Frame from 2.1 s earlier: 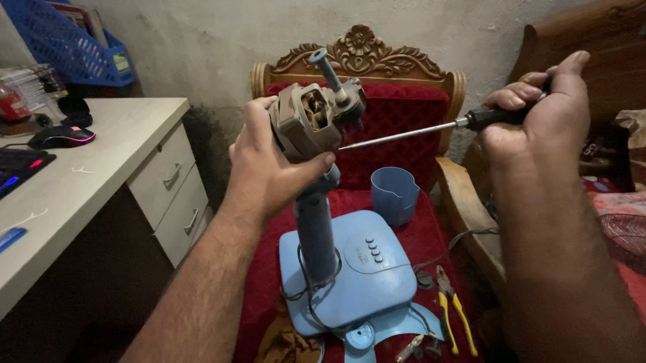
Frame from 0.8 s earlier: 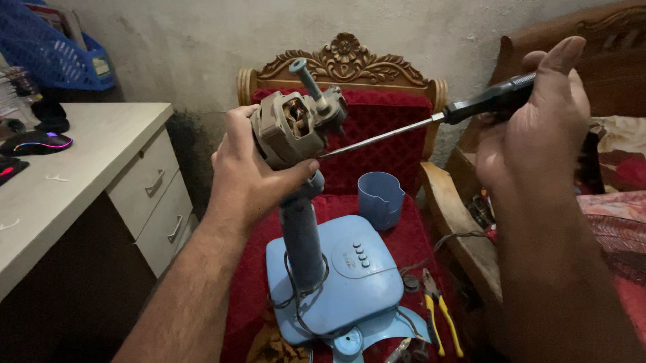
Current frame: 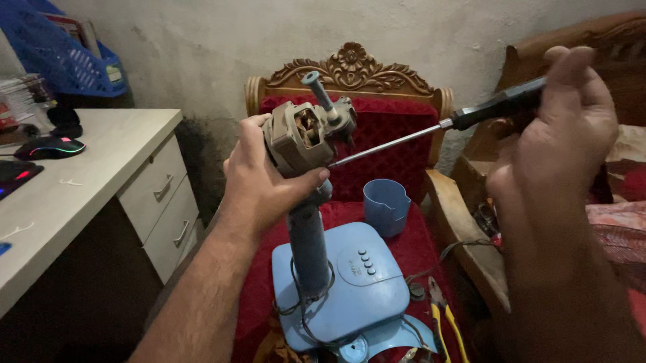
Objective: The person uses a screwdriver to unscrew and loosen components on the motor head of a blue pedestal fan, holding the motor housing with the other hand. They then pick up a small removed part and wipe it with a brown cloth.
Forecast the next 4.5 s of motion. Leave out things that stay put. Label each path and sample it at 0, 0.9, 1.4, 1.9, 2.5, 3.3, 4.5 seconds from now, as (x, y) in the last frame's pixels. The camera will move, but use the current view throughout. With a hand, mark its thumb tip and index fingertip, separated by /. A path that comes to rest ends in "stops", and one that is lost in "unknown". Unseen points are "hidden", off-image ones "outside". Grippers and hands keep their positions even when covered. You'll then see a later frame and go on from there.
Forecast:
right hand: (579, 56)/(552, 56) (574, 67)/(563, 50) (567, 59)/(559, 54) (565, 79)/(569, 39) (569, 60)/(574, 30) (552, 57)/(564, 45) (559, 78)/(551, 62)

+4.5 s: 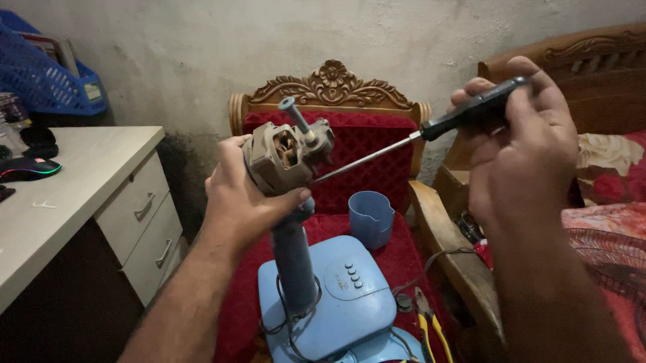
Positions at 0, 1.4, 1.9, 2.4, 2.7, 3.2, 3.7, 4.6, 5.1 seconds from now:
black-handled screwdriver: (420, 134) (418, 138) (417, 136) (416, 135) (416, 135) (417, 142) (420, 142) (422, 146) (441, 150)
right hand: (522, 95)/(514, 81) (505, 84)/(507, 68) (501, 98)/(516, 71) (515, 102)/(509, 85) (502, 80)/(501, 71) (514, 109)/(502, 98) (536, 102)/(518, 90) (503, 100)/(521, 86) (525, 136)/(544, 114)

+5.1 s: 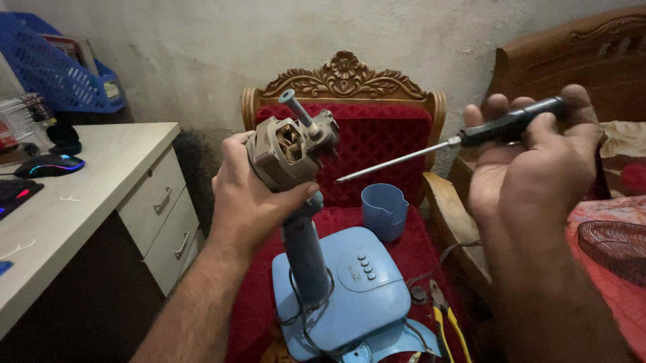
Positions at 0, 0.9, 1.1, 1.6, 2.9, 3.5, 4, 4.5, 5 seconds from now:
black-handled screwdriver: (456, 140) (371, 257) (350, 262) (348, 267) (430, 356) (429, 319) (378, 193) (386, 177) (379, 174)
left hand: (316, 187)/(260, 138) (319, 188)/(256, 136) (317, 185)/(258, 136) (316, 189)/(262, 136) (308, 181)/(255, 132) (314, 180)/(260, 130) (314, 184)/(266, 127) (294, 171)/(276, 137) (286, 159)/(279, 150)
right hand: (547, 124)/(568, 100) (318, 176)/(320, 184) (318, 179)/(317, 182) (320, 178)/(317, 180) (416, 305)/(420, 305) (418, 255)/(416, 262) (316, 143)/(321, 104) (349, 126)/(346, 115) (346, 120)/(345, 120)

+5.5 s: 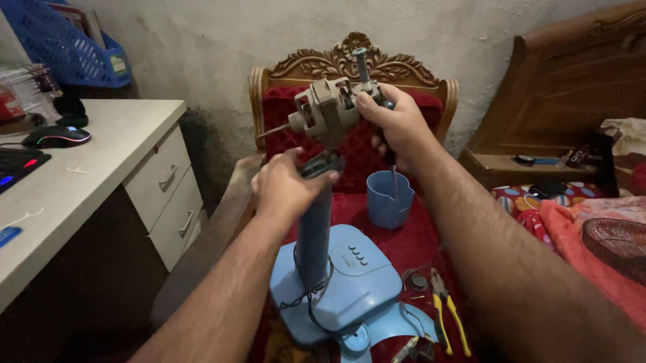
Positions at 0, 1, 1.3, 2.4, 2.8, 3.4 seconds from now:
black-handled screwdriver: (391, 157) (374, 179) (372, 188) (432, 107) outside outside
left hand: (331, 180)/(297, 154) (344, 136)/(290, 83) (352, 127)/(318, 78) (354, 149)/(323, 80) (359, 149)/(330, 84) (360, 151)/(334, 87)
right hand: (361, 96)/(361, 101) (343, 114)/(362, 103) (335, 131)/(363, 115) (440, 41)/(439, 21) outside outside

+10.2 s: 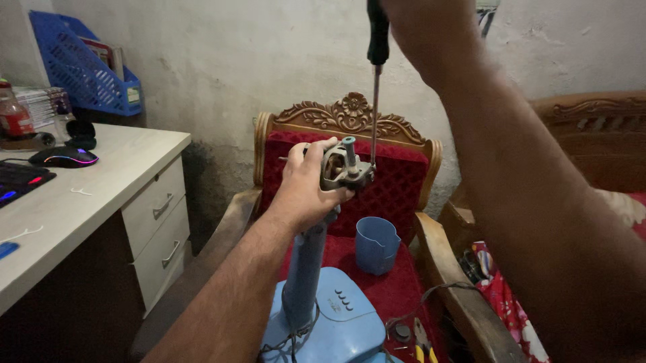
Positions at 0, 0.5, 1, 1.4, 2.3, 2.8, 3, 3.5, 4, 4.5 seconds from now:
black-handled screwdriver: hidden hidden (379, 65) (372, 67) (381, 67) (433, 65) (434, 118) (392, 152) (393, 156) (397, 153)

